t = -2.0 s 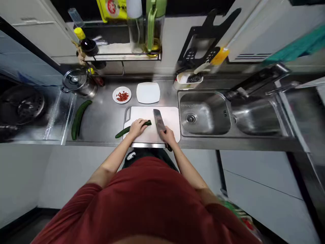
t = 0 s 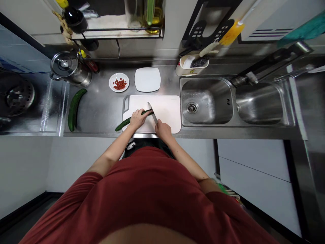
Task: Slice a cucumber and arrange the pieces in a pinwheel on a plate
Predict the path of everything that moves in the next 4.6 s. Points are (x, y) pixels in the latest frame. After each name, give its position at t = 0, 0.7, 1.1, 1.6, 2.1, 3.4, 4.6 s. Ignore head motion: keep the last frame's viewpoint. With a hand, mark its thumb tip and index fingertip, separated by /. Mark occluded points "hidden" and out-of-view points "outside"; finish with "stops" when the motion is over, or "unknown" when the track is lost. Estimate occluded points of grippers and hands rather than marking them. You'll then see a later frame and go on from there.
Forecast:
kitchen knife: (154, 117) (156, 120) (154, 116) (151, 111) (154, 117) stops
right hand: (158, 125)/(158, 124) (159, 127)/(158, 125) (157, 123)/(156, 121) (154, 117)/(154, 115) (157, 123)/(156, 122) stops

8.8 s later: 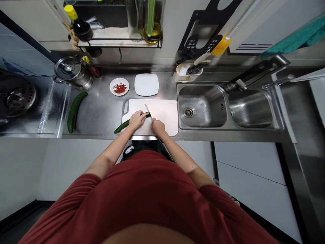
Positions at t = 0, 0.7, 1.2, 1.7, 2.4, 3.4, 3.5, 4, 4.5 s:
kitchen knife: (151, 119) (150, 117) (155, 125) (157, 127) (160, 119) (160, 122) (163, 121) (166, 121) (166, 121)
round cucumber slice: hidden hidden hidden (153, 115) (158, 114) (140, 108) (133, 105) (132, 102) (132, 102)
left hand: (146, 118)/(148, 114) (146, 118)/(148, 114) (146, 118)/(148, 113) (145, 118)/(148, 113) (138, 115)/(139, 110) (138, 108)/(139, 107) (133, 106)/(132, 105) (132, 103)/(132, 102) (131, 102)/(132, 101)
right hand: (154, 123)/(153, 122) (153, 121)/(152, 120) (157, 131)/(157, 129) (160, 133)/(160, 133) (163, 126)/(163, 117) (165, 129)/(164, 120) (167, 128)/(167, 120) (169, 128)/(169, 120) (169, 128)/(169, 120)

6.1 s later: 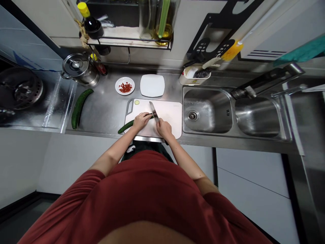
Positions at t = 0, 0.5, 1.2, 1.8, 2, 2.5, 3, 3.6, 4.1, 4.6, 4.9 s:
kitchen knife: (156, 117) (156, 118) (158, 125) (156, 120) (154, 117) (156, 120) (156, 120) (154, 116) (156, 122) (154, 116) (155, 119)
right hand: (158, 122)/(159, 121) (158, 123)/(158, 122) (160, 132)/(160, 130) (158, 126)/(158, 125) (157, 122)/(157, 121) (158, 125)/(158, 124) (157, 125)/(158, 124) (156, 120)/(155, 118) (158, 127)/(158, 126) (156, 120)/(155, 119) (157, 123)/(157, 122)

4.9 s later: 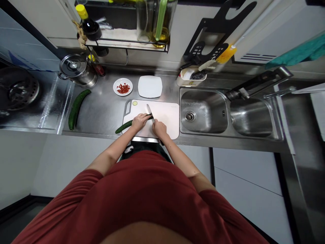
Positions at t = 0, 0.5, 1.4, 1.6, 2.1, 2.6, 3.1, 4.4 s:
right hand: (155, 124)/(155, 123) (154, 124)/(155, 123) (156, 128)/(156, 127) (157, 131)/(157, 130) (156, 129)/(156, 128) (155, 124)/(154, 122) (155, 127)/(155, 126) (152, 119)/(152, 118)

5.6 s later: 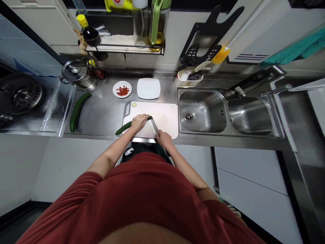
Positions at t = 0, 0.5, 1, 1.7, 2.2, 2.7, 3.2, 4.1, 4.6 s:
kitchen knife: (156, 129) (162, 120) (162, 122) (164, 126) (166, 124) (166, 124) (166, 124) (168, 122) (169, 117)
round cucumber slice: (151, 117) (159, 116) (154, 116) (150, 114) (137, 106) stops
left hand: (147, 119)/(150, 117) (147, 119)/(148, 116) (145, 113)/(146, 110) (148, 114)/(148, 114) (137, 107)/(136, 107) (135, 105)/(136, 104) (135, 106)/(136, 105) (132, 107)/(132, 105) (137, 115)/(137, 114)
right hand: (159, 135)/(159, 134) (165, 126)/(165, 120) (165, 127)/(164, 118) (167, 130)/(167, 122) (171, 130)/(170, 122) (170, 130)/(170, 122) (170, 130)/(169, 122) (172, 128)/(172, 122) (169, 121)/(168, 121)

